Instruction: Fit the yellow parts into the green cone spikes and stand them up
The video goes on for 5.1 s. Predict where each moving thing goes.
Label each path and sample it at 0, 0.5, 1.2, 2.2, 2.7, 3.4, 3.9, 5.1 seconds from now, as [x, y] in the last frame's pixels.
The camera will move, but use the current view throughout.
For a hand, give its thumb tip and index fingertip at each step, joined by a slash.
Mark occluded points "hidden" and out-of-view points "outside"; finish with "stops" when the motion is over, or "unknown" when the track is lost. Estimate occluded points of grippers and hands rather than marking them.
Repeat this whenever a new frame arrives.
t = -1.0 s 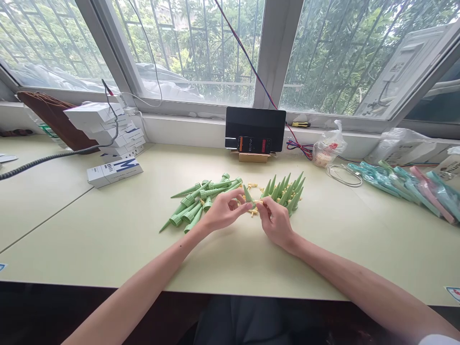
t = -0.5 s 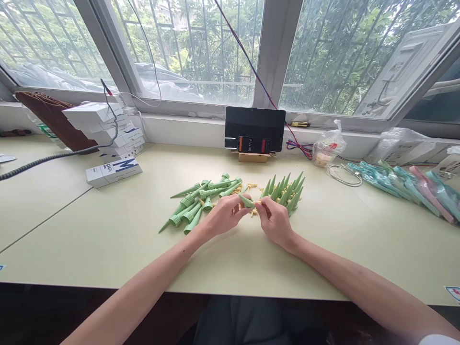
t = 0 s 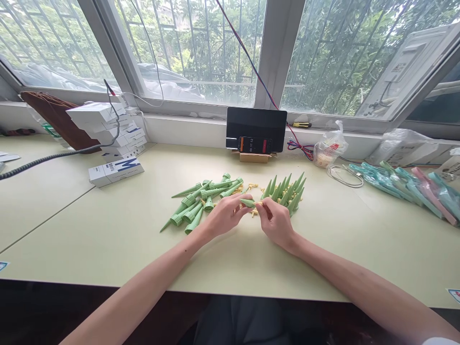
green cone spike: [248, 203] [249, 204] [250, 201] [252, 195] [252, 198] [254, 195] [255, 198] [252, 190]
left hand: [250, 208]/[250, 213] [251, 208]/[255, 202] [250, 204]/[256, 199] [252, 196]/[251, 202] [253, 202]/[251, 203] [253, 208]/[253, 198] [253, 209]/[254, 200] [251, 200]/[250, 193]

